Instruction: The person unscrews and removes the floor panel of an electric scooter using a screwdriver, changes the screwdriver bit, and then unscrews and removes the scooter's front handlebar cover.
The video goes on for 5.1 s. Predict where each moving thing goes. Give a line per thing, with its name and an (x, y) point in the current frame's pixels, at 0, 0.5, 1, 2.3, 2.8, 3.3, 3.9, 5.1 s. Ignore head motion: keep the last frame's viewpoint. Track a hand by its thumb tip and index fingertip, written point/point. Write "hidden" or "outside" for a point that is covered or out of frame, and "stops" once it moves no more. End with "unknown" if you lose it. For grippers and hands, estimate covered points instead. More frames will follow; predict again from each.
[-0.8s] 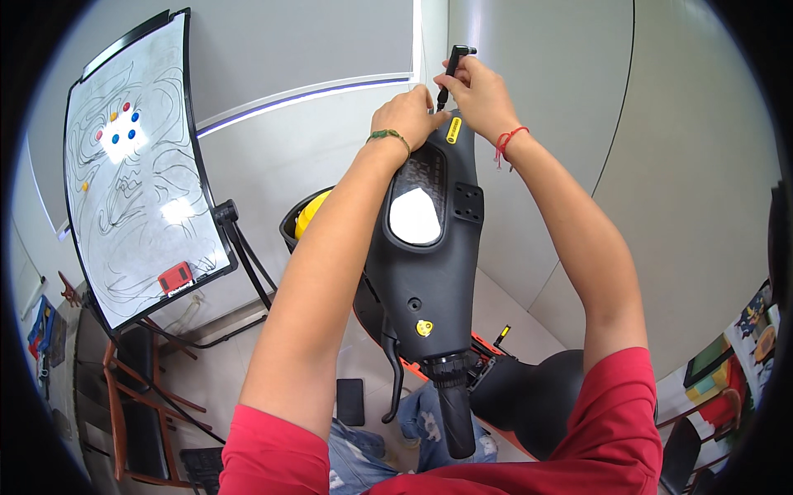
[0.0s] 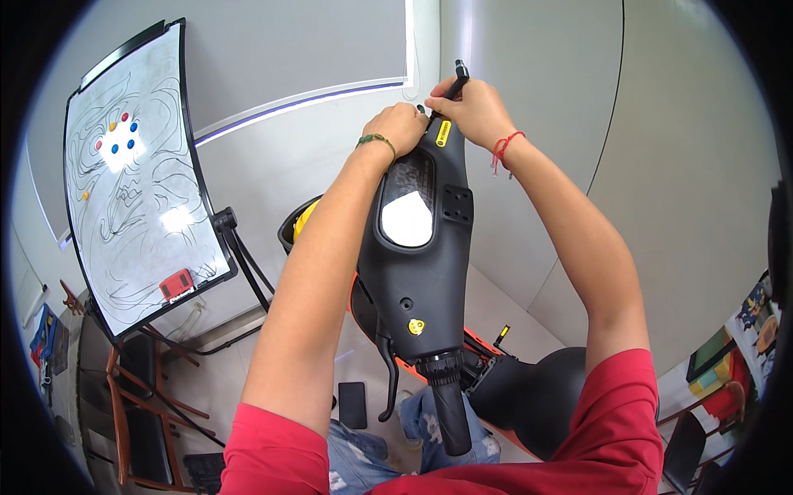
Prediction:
black L-shaped screwdriver: (451, 90) (451, 92) (449, 92) (434, 88) (439, 88) (435, 93) (440, 89) (517, 107)
left hand: (418, 119)/(415, 130) (416, 116)/(412, 120) (413, 118)/(414, 116) (407, 120)/(413, 113) (407, 120)/(411, 115) (403, 122)/(411, 115) (412, 115)/(417, 120) (431, 123)/(431, 117)
right hand: (434, 103)/(441, 104) (433, 104)/(439, 106) (433, 104)/(438, 108) (430, 94)/(442, 102) (428, 96)/(436, 102) (426, 97)/(437, 104) (435, 99)/(438, 101) (514, 98)/(510, 107)

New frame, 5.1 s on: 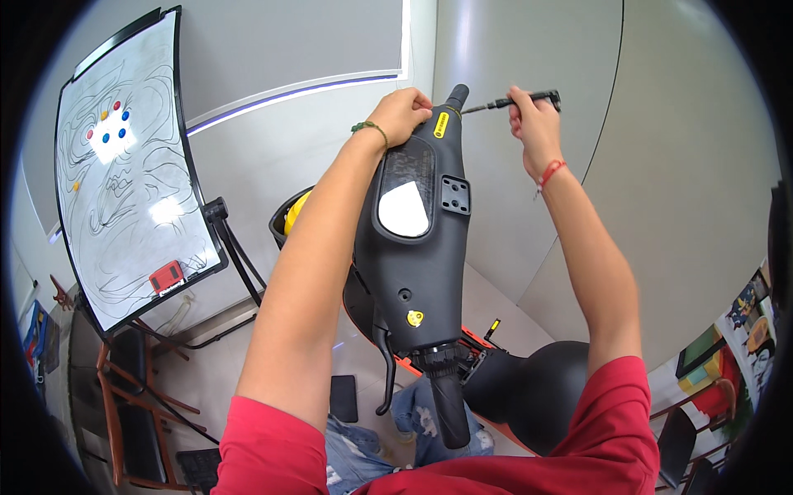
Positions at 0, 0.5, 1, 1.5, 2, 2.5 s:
black L-shaped screwdriver: (514, 100) (540, 211) (505, 220) (467, 150) (447, 138) hidden
black handlebar cover with display window: (415, 231) (415, 231) (415, 231) (422, 228) (420, 229) (489, 199)
left hand: (426, 114)/(427, 107) (316, 194)/(324, 187) (356, 427)/(359, 426) (382, 443)/(389, 446) (377, 446)/(383, 449) (371, 447)/(377, 448)
right hand: (512, 92)/(507, 100) (538, 187)/(534, 197) (501, 209)/(491, 199) (397, 159)/(454, 166) (378, 175)/(445, 162) (519, 120)/(489, 148)

